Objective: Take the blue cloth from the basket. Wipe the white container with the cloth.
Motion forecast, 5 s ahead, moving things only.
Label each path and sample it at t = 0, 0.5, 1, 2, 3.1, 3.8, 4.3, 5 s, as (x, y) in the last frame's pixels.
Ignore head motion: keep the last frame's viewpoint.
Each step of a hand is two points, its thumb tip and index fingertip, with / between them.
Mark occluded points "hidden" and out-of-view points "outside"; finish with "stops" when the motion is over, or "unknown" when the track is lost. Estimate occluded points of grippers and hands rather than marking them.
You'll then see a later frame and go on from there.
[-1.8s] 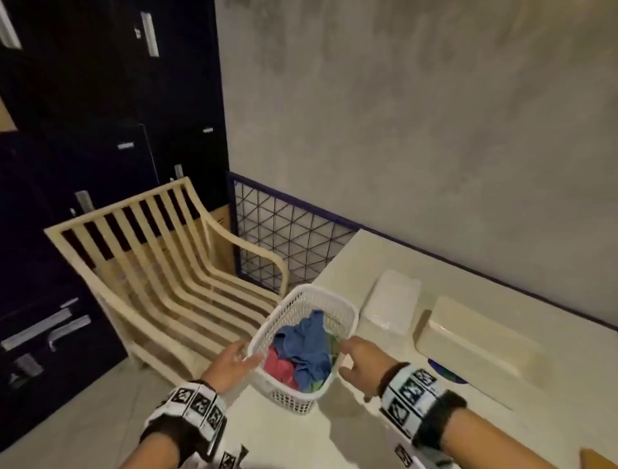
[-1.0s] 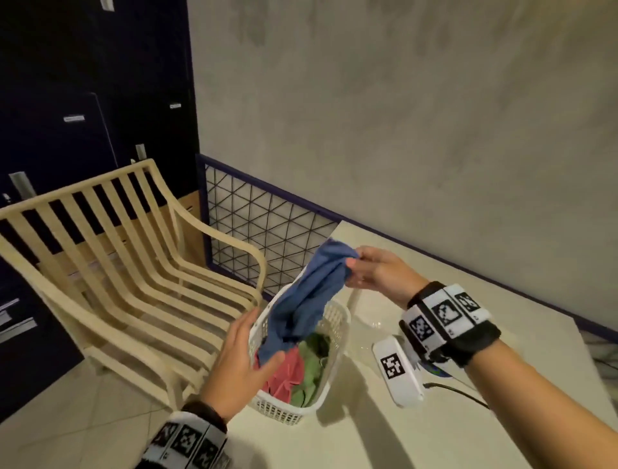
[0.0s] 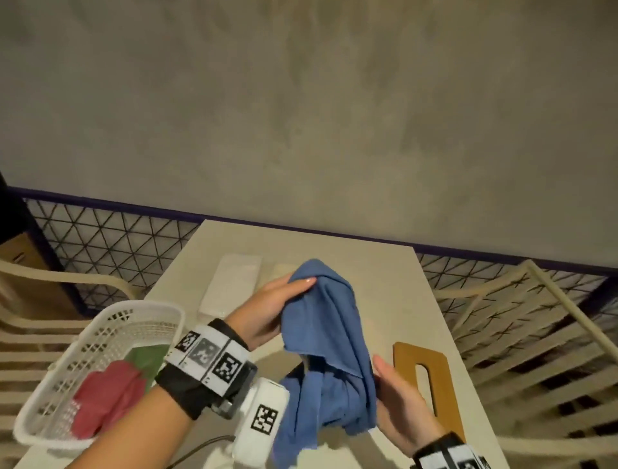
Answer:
blue cloth: (326, 356) (354, 352) (394, 373) (385, 295) (339, 313) (342, 338) (316, 317) (331, 336)
white rectangular container: (280, 275) (280, 275) (316, 295) (351, 312) (342, 299) (304, 271) (325, 259) (325, 263)
left hand: (314, 279)/(329, 275) (337, 347)/(337, 328) (330, 308)/(330, 306) (337, 266)/(349, 270) (320, 258)/(334, 258) (293, 257)/(334, 265) (300, 253)/(339, 264) (301, 251)/(344, 266)
right hand: (369, 394)/(330, 370) (336, 325)/(336, 320) (407, 344)/(401, 328) (373, 301)/(386, 278) (351, 330)/(334, 304) (341, 314)/(343, 290) (332, 324)/(304, 316) (338, 315)/(317, 293)

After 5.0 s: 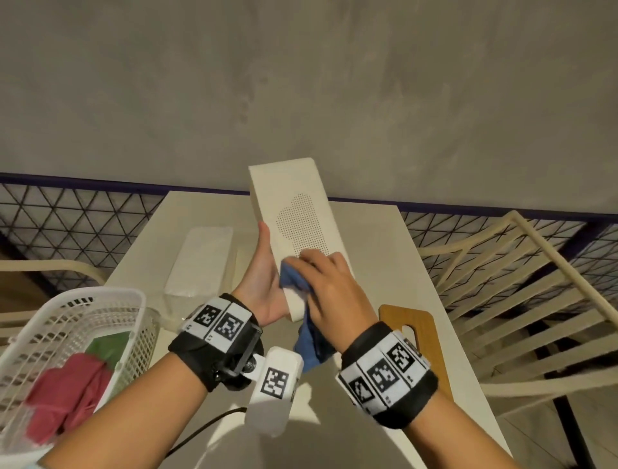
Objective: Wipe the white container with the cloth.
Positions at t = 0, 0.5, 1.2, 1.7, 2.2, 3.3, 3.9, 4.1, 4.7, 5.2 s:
blue cloth: (305, 314) (296, 275) (343, 314) (352, 280) (327, 270) (296, 341) (353, 296) (325, 271) (300, 269) (325, 253)
white rectangular container: (297, 230) (306, 229) (297, 237) (320, 258) (317, 295) (313, 280) (314, 291) (328, 324) (335, 343) (330, 331)
left hand: (266, 218)/(318, 232) (279, 210)/(317, 223) (275, 218)/(305, 221) (304, 226)/(320, 239) (295, 233)/(309, 262) (288, 251)/(317, 272) (298, 252)/(326, 260) (286, 230)/(331, 250) (286, 241)/(321, 250) (290, 243)/(324, 251)
right hand: (313, 288)/(288, 266) (308, 297)/(290, 268) (352, 275)/(341, 248) (344, 233)/(335, 206) (336, 288)/(319, 261) (303, 350)/(271, 349) (348, 260)/(327, 237) (327, 278)/(311, 257) (305, 280)/(291, 262) (329, 263)/(315, 245)

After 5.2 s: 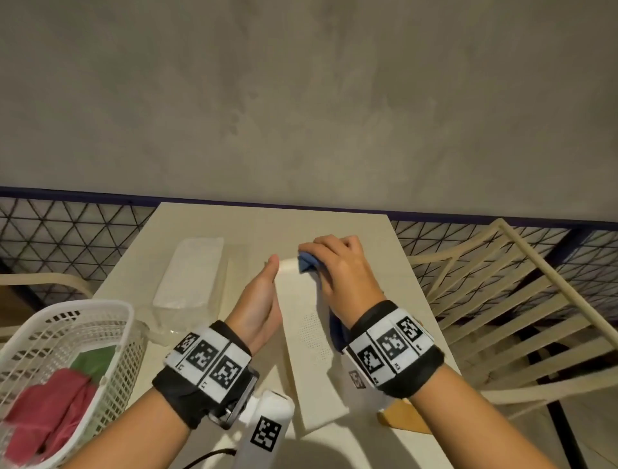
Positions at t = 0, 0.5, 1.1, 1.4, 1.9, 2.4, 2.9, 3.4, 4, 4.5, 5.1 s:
blue cloth: (311, 263) (345, 308) (292, 330) (288, 325) (298, 346) (316, 314) (311, 330) (291, 312) (284, 287) (307, 323) (349, 316)
white rectangular container: (317, 340) (302, 326) (281, 285) (289, 256) (293, 260) (289, 269) (292, 270) (282, 268) (309, 268) (329, 275) (315, 272)
left hand: (277, 253)/(311, 261) (266, 257)/(290, 265) (259, 234)/(297, 258) (254, 235)/(291, 249) (263, 245)/(275, 239) (264, 249)/(281, 238) (272, 243)/(289, 235) (265, 242)/(279, 241) (274, 236)/(303, 237) (270, 236)/(312, 258) (279, 247)/(307, 246)
right hand: (316, 273)/(301, 255) (338, 262)/(333, 241) (280, 273)/(259, 267) (286, 293)/(254, 277) (285, 293)/(261, 290) (319, 264)/(305, 249) (302, 272)/(290, 257) (282, 268)/(273, 251) (281, 230)/(275, 216) (291, 273)/(277, 261) (352, 268)/(345, 256)

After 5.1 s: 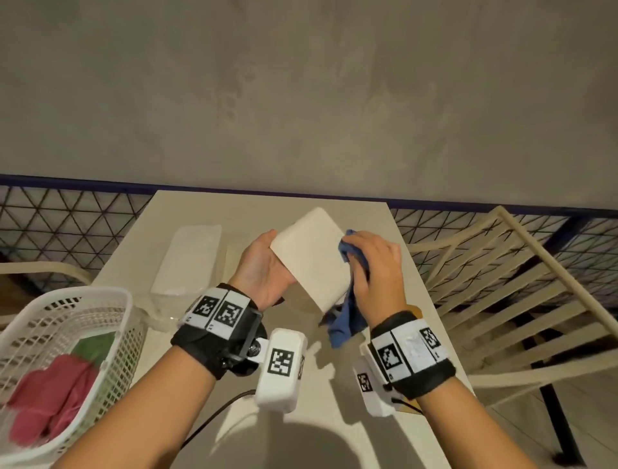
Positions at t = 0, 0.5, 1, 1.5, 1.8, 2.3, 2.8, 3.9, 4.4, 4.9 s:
blue cloth: (349, 300) (345, 301) (326, 323) (350, 290) (356, 331) (302, 293) (327, 270) (323, 285) (317, 296) (318, 296)
white rectangular container: (315, 257) (302, 260) (276, 244) (294, 289) (283, 284) (267, 252) (261, 213) (255, 220) (263, 224) (265, 235)
left hand: (278, 232)/(306, 231) (283, 256)/(301, 256) (279, 234)/(302, 231) (250, 227)/(293, 235) (236, 230)/(280, 237) (231, 223)/(268, 218) (285, 217)/(310, 205) (265, 216)/(299, 224) (221, 202)/(287, 205) (227, 208)/(294, 211)
right hand: (351, 253)/(345, 241) (344, 241)/(337, 228) (322, 275)/(324, 264) (344, 262)/(349, 252) (337, 292)/(338, 277) (278, 311)/(276, 276) (328, 251)/(322, 222) (294, 277)/(271, 264) (287, 275)/(262, 265) (314, 246)/(295, 231)

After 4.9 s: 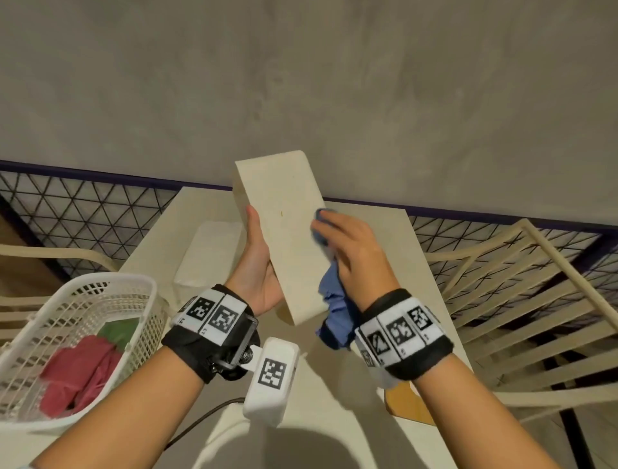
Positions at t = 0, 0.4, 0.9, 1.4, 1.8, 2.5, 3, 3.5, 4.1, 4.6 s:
blue cloth: (335, 295) (314, 278) (321, 279) (307, 291) (294, 301) (323, 247) (280, 238) (283, 255) (276, 305) (328, 279)
white rectangular container: (287, 232) (285, 234) (281, 233) (290, 235) (291, 238) (281, 240) (271, 250) (272, 275) (258, 246) (285, 273)
left hand: (253, 205)/(316, 210) (260, 205)/(315, 217) (252, 212)/(311, 214) (266, 217)/(321, 235) (262, 219)/(302, 237) (249, 207)/(284, 215) (251, 198)/(287, 221) (254, 211)/(285, 228) (212, 190)/(256, 201) (249, 206)/(286, 215)
right hand: (334, 245)/(315, 231) (301, 261)/(294, 236) (321, 245)/(314, 221) (295, 263)/(278, 255) (281, 269)/(265, 272) (321, 209)/(319, 186) (276, 241)/(266, 227) (278, 236)/(256, 236) (279, 325)/(251, 328) (321, 235)/(316, 213)

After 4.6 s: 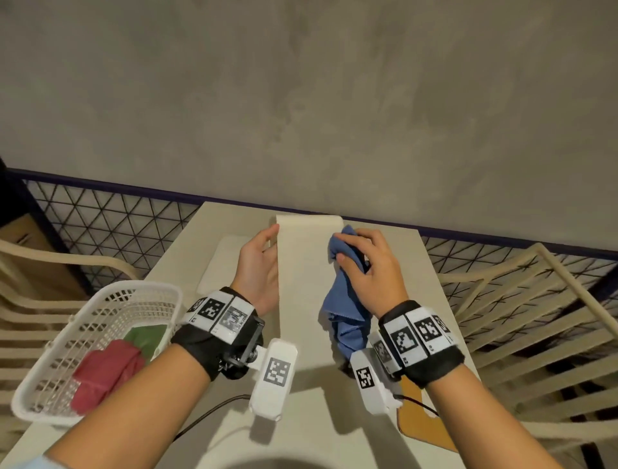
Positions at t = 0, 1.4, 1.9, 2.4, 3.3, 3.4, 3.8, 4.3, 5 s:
blue cloth: (347, 295) (343, 291) (342, 307) (303, 326) (297, 307) (296, 306) (330, 327) (343, 309) (299, 306)
white rectangular container: (307, 288) (300, 258) (302, 284) (302, 263) (287, 266) (286, 266) (290, 253) (297, 260) (299, 253)
left hand: (277, 224)/(310, 234) (253, 217)/(298, 250) (295, 248)/(303, 237) (279, 237)/(304, 262) (273, 239)/(296, 251) (276, 232)/(302, 245) (259, 221)/(292, 233) (265, 223)/(288, 237) (268, 218)/(306, 250)
right hand: (342, 254)/(337, 233) (287, 298)/(266, 268) (342, 259)/(343, 235) (292, 294)/(270, 279) (291, 259)/(280, 251) (291, 259)/(282, 248) (316, 293)/(298, 286) (338, 265)/(319, 258) (287, 268)/(271, 256)

